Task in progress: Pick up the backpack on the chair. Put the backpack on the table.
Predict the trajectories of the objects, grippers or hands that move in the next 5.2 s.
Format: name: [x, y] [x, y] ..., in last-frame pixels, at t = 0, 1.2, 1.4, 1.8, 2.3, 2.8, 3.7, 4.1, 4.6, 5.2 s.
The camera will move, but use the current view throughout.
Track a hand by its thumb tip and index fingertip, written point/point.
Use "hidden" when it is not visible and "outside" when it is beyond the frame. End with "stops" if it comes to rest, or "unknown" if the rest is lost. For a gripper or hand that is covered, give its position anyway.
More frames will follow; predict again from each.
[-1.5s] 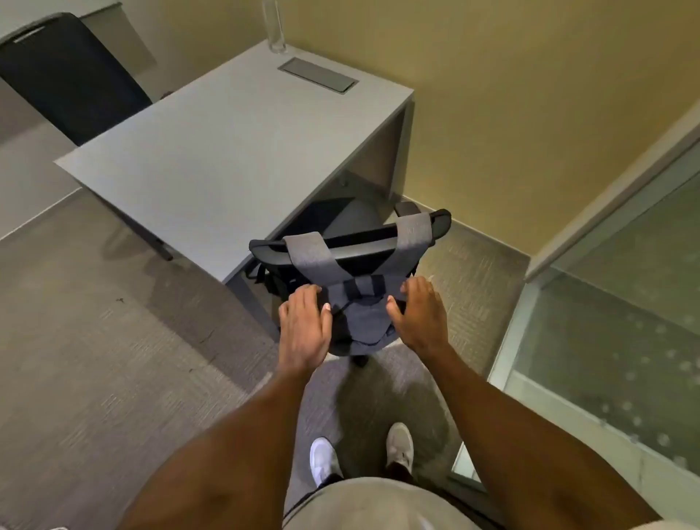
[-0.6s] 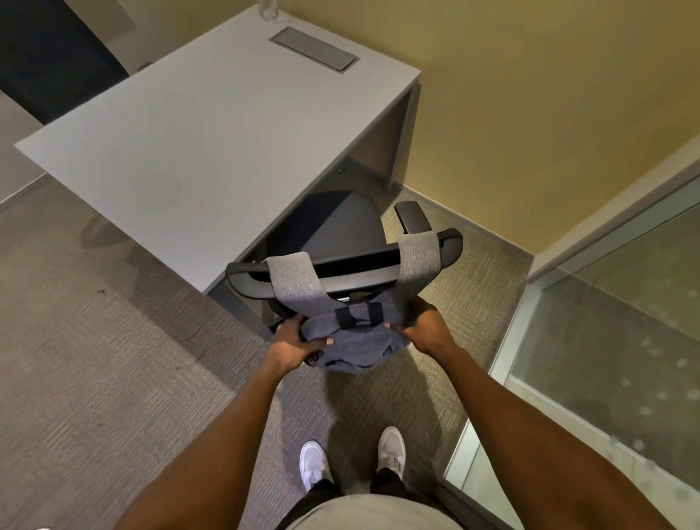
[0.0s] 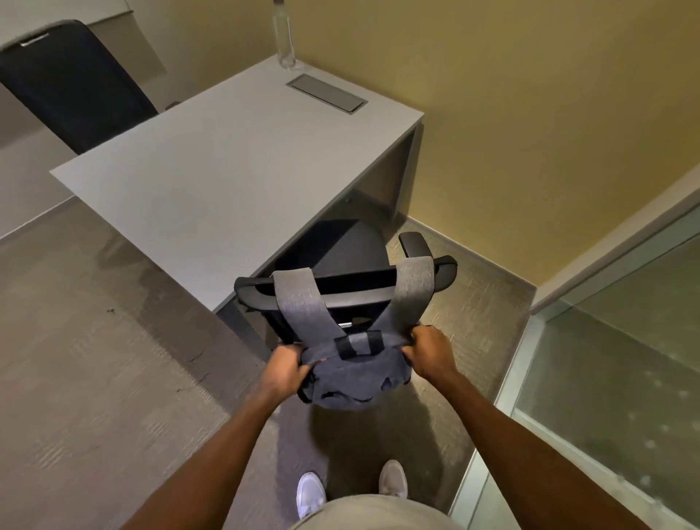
gray backpack: [357, 369] [361, 375] [366, 381] [356, 415] [308, 425] [282, 440] [541, 372] [645, 263] [604, 143] [492, 66]
left hand: [314, 357]/[309, 360] [331, 340]/[335, 347] [329, 348]/[336, 354] [319, 370]/[316, 387] [278, 377]/[271, 395] [258, 389]/[269, 388] [541, 296]/[558, 300] [657, 180]/[661, 182] [603, 68]/[611, 65] [470, 4]/outside
right hand: [403, 345]/[410, 345] [460, 262]/[455, 263] [463, 300]/[465, 307] [441, 317]/[441, 329] [272, 302]/[277, 284] [279, 337]/[300, 354] [653, 323]/[657, 307] outside outside [541, 24]/[548, 12]

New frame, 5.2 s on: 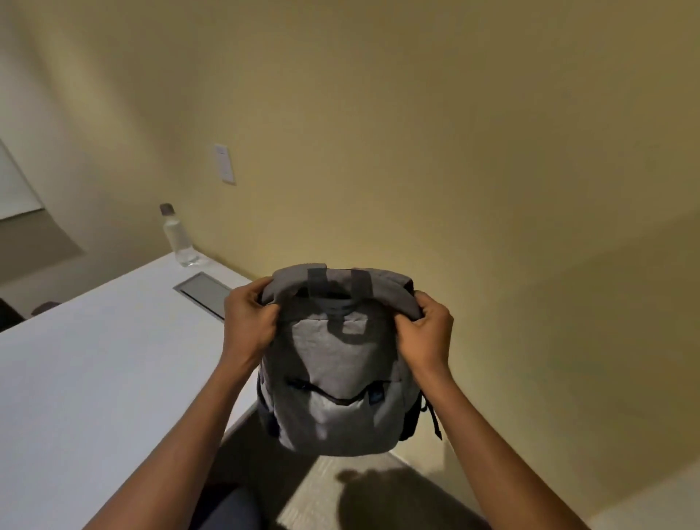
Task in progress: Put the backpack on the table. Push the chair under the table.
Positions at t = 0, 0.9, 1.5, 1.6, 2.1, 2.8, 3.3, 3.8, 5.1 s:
gray backpack: [339, 363] [261, 280] [273, 280] [273, 280] [275, 278] [269, 279] stops
black office chair: [227, 509] [227, 509] [227, 509] [227, 509] [227, 509] [227, 509] [227, 509] [227, 509] outside
left hand: [283, 296]/[291, 275] [242, 215]/[243, 214] [254, 229]/[246, 221] [257, 231]/[250, 220] [251, 239]/[237, 225] [228, 365]/[213, 344] [214, 524]/[203, 479] outside outside
right hand: [396, 315]/[394, 312] [288, 237]/[294, 243] [299, 227]/[302, 233] [299, 230]/[310, 236] [294, 243]/[317, 240] [314, 356]/[343, 330] [322, 473]/[350, 425] outside outside

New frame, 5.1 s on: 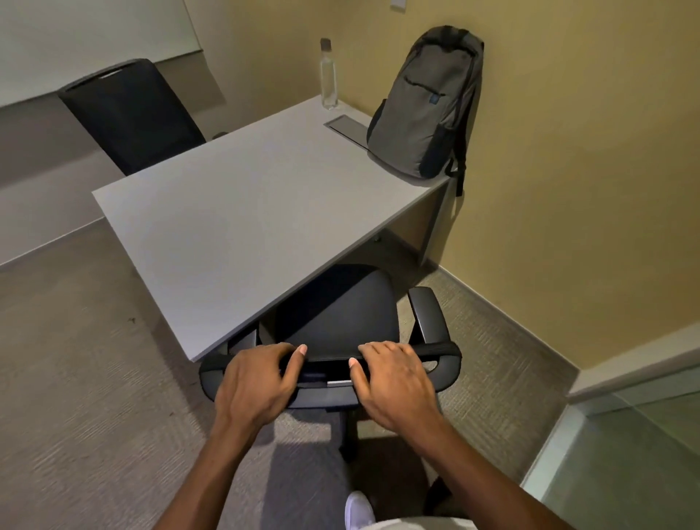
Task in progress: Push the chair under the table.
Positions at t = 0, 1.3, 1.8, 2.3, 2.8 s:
black office chair: [330, 366] [403, 264] [404, 246] [391, 237] [390, 235]
left hand: [301, 344]/[296, 363] [406, 235]/[398, 262] [403, 213]/[397, 239] [382, 196]/[378, 221] [380, 194]/[377, 217]
right hand: [353, 359]/[361, 357] [440, 222]/[433, 223] [435, 199]/[428, 201] [416, 183]/[416, 191] [416, 180]/[412, 184]

